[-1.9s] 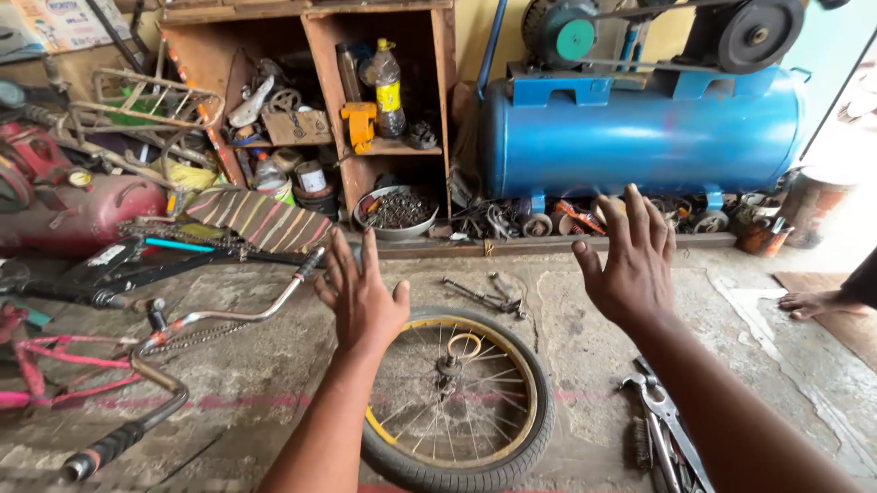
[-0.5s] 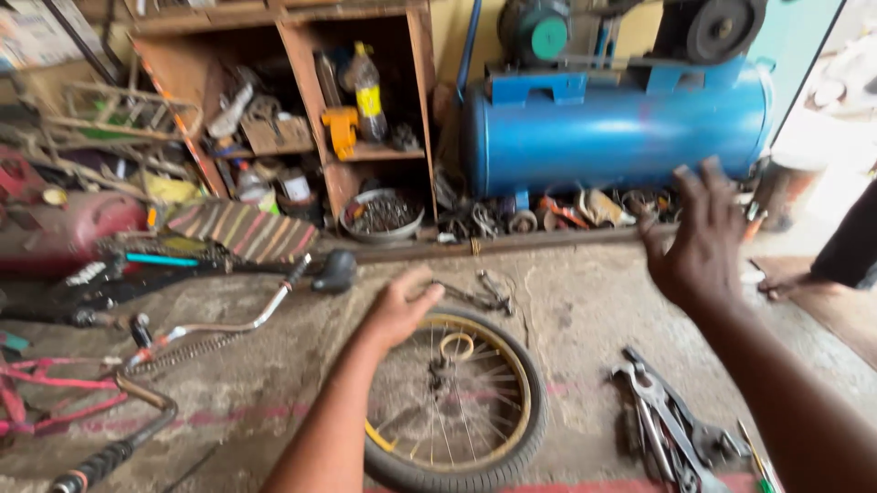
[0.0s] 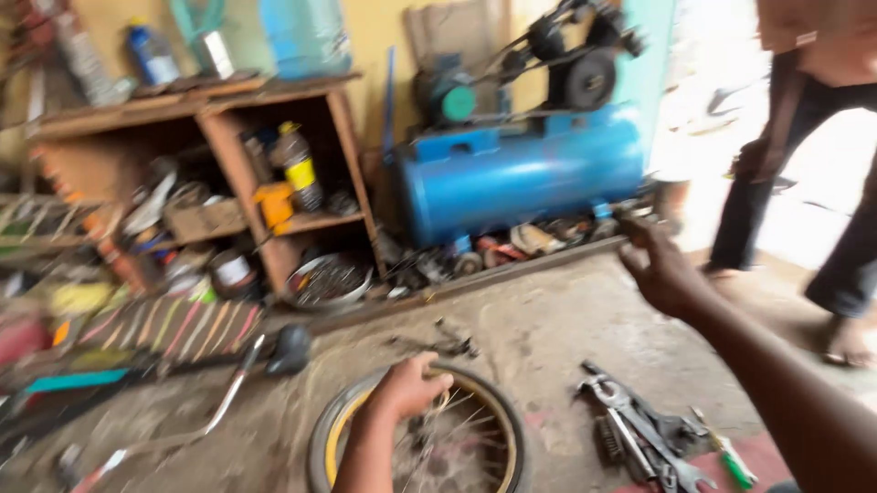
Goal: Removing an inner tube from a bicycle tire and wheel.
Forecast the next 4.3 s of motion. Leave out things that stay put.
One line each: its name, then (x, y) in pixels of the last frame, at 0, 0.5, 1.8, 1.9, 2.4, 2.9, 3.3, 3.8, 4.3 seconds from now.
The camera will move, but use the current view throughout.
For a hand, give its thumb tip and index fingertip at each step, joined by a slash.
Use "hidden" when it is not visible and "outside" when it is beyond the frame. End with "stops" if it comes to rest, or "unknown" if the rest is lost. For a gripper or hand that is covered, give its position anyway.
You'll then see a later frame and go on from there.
wooden toolbox with blue top: hidden outside outside outside outside outside (685, 348) (596, 374) (578, 369)
yellow plastic container with scissors and glue: hidden hidden hidden hidden outside outside outside outside (597, 382)
left hand: (452, 379)/(435, 352) (548, 360)/(543, 308) outside outside outside (781, 367)/(746, 335) (579, 381)/(562, 350) (574, 388)/(563, 358) (590, 390)/(577, 357)
right hand: (619, 249)/(629, 218) (693, 290)/(704, 250) outside outside outside outside (633, 347)/(644, 361) (574, 395)/(574, 392) (594, 414)/(595, 405)

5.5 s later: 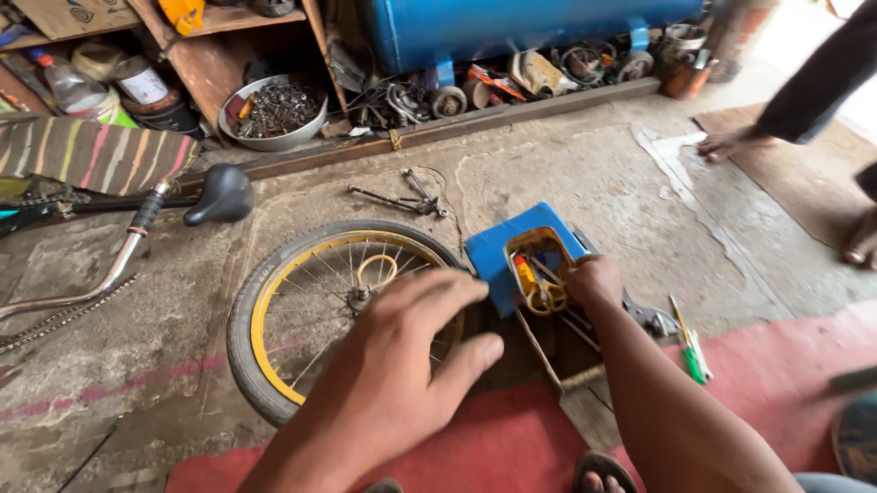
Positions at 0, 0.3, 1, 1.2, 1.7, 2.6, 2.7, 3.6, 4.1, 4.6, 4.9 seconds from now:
yellow plastic container with scissors and glue: (541, 274) (527, 245) (521, 246) (521, 234) stops
metal tire levers: hidden hidden hidden hidden hidden hidden hidden outside (628, 171) (549, 254) (519, 285)
left hand: (497, 342)/(481, 288) (475, 321)/(462, 263) (478, 293)/(462, 237) (496, 263)/(471, 196) (530, 199)/(511, 140) (436, 231)/(420, 192) (435, 230)/(418, 191) (382, 239)/(359, 199) (447, 270)/(432, 224) (457, 270)/(446, 228) (411, 287)/(398, 247)
right hand: (570, 276)/(576, 265) (544, 221)/(543, 210) (516, 258)/(534, 246) (516, 251)/(527, 241) (498, 275)/(502, 259) (497, 247)/(502, 249) (500, 250)/(505, 250) outside/(617, 26) (607, 175)/(596, 187) (584, 275)/(566, 280) (547, 252)/(533, 247)

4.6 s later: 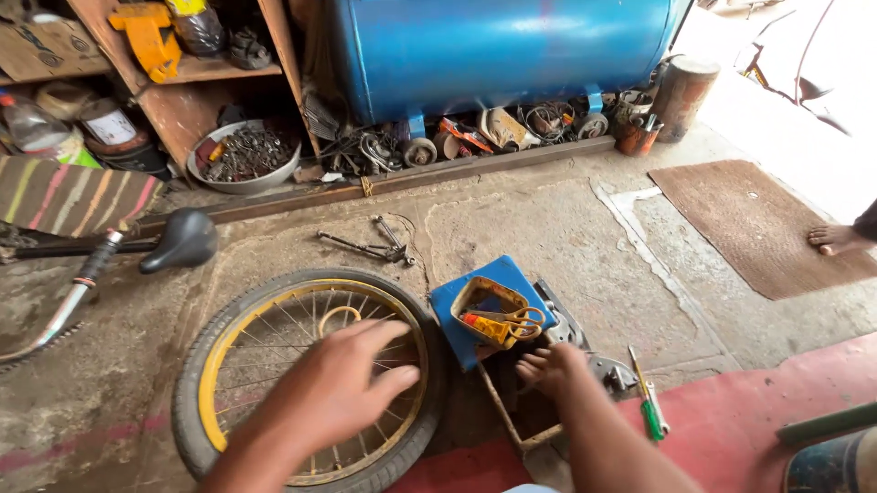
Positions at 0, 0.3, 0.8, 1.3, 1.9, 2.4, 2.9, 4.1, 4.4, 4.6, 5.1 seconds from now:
wooden toolbox with blue top: (510, 353) (510, 353) (542, 349) (484, 474) stops
metal tire levers: (518, 326) (489, 357) (548, 364) (520, 305) (444, 144) (304, 283) (323, 317) (202, 396) (171, 397) (138, 408) (195, 397)
left hand: (413, 373)/(404, 320) (362, 390)/(351, 339) (360, 384)/(350, 333) (371, 375)/(361, 322) (273, 395)/(249, 356) unknown
right hand: (555, 346)/(537, 350) (517, 322)/(503, 316) (580, 327)/(559, 317) (646, 355)/(627, 346) (447, 189)/(449, 181) (304, 305)/(325, 308) (329, 323)/(341, 334) (195, 408)/(199, 379) (173, 428)/(158, 404) (139, 450)/(137, 427) (183, 387)/(203, 388)

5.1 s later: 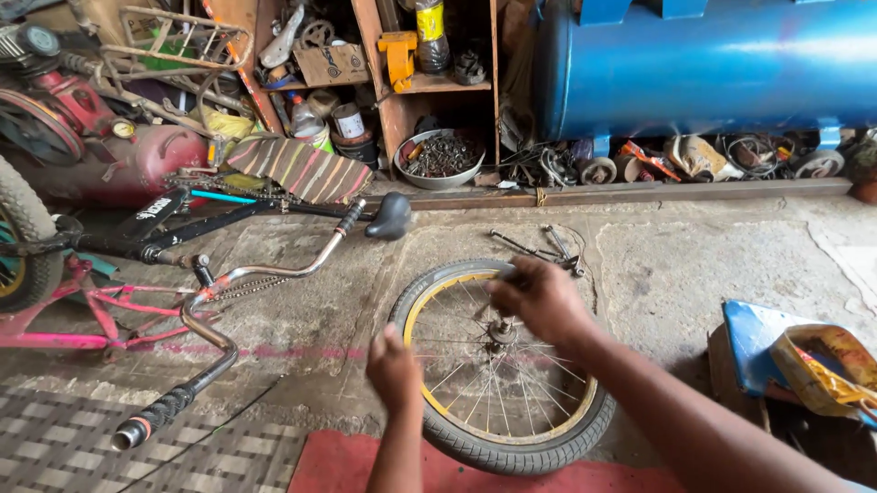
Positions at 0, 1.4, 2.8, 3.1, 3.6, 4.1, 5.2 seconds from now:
bicycle wheel with yellow rim and grey tire: (500, 363) (482, 310) (515, 301) (517, 303) (501, 305) (492, 307) (504, 297)
metal tire levers: (491, 301) (529, 282) (503, 266) (496, 276) (504, 295) (496, 290) hidden
left hand: (390, 329)/(395, 335) (432, 296)/(426, 301) (491, 310)/(467, 306) (497, 313)/(473, 306) (471, 324)/(445, 303) (460, 294)/(427, 268) (482, 273)/(425, 249)
right hand: (488, 291)/(493, 298) (527, 282)/(523, 287) (502, 249)/(520, 259) (501, 262)/(519, 273) (514, 284)/(523, 300) (494, 301)/(503, 308) (477, 306)/(482, 305)

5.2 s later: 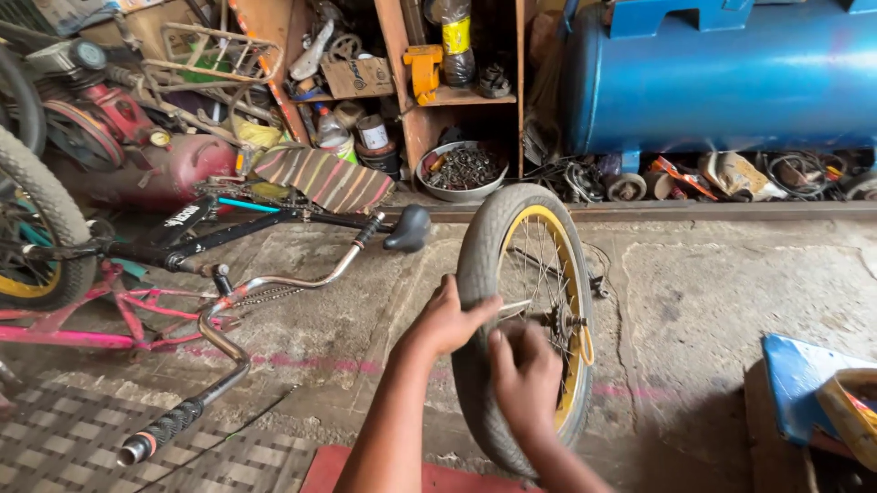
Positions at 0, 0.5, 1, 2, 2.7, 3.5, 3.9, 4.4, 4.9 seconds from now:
bicycle wheel with yellow rim and grey tire: (525, 326) (538, 327) (507, 334) (505, 324) (521, 318) (524, 321) (533, 311) (520, 307) (506, 326)
metal tire levers: hidden hidden (468, 347) (494, 349) (473, 388) (496, 374) (512, 358) (522, 288) (509, 281)
left hand: (501, 304)/(441, 273) (519, 284)/(461, 264) (459, 286)/(435, 283) (475, 319)/(413, 267) (472, 340)/(441, 278) (484, 352)/(445, 277) (501, 333)/(465, 258) (479, 311)/(446, 261) (488, 291)/(448, 250)
right hand: (493, 341)/(499, 339) (436, 383)/(444, 364) (459, 381)/(459, 398) (504, 361)/(492, 362) (470, 406)/(462, 412) (509, 383)/(517, 395) (516, 363)/(510, 360) (527, 301)/(519, 303) (505, 294)/(494, 309)

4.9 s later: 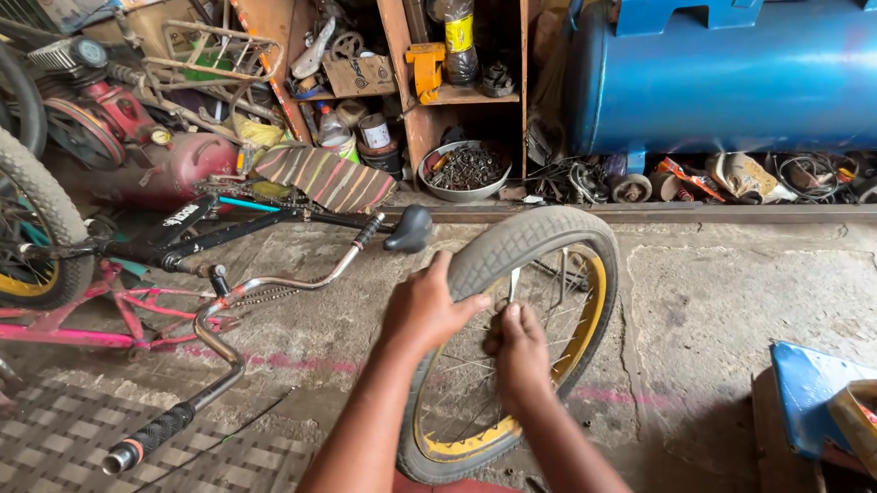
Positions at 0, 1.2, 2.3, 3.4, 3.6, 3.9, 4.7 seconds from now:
metal tire levers: (513, 292) (544, 292) (523, 270) hidden hidden (503, 286) (504, 293)
left hand: (491, 303)/(450, 260) (508, 308)/(470, 263) (489, 308)/(462, 276) (478, 313)/(472, 282) (479, 319)/(469, 285) (476, 319)/(455, 276) (488, 313)/(449, 268)
right hand: (509, 305)/(497, 320) (549, 309)/(539, 315) (525, 268)/(531, 272) (498, 270)/(495, 263) (500, 287)/(494, 275) (513, 286)/(525, 292) (504, 301)/(496, 316)

